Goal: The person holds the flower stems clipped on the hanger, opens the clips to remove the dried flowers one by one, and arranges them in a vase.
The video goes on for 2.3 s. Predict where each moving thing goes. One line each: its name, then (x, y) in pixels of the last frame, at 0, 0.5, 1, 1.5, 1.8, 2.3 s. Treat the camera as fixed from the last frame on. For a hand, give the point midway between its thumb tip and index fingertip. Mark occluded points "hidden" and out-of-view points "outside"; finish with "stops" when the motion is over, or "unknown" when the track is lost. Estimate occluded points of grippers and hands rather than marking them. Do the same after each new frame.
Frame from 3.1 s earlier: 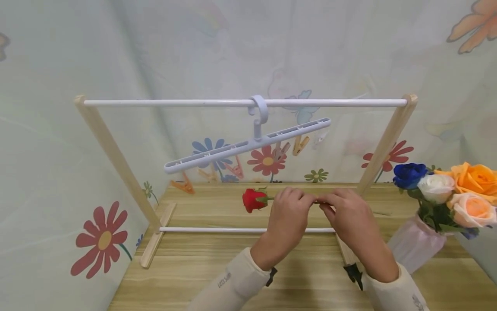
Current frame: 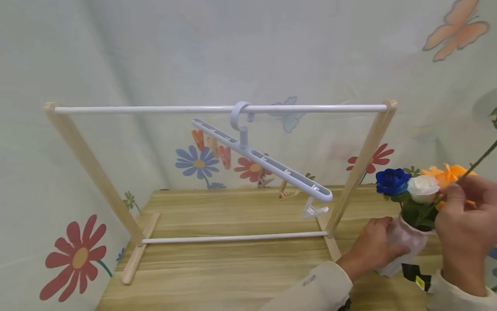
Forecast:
red rose with green stem: (474, 166) (479, 172) (483, 174) (478, 174) (469, 197) (453, 214)
right hand: (450, 176) (449, 188) (450, 192) (438, 207) (436, 209) (434, 219)

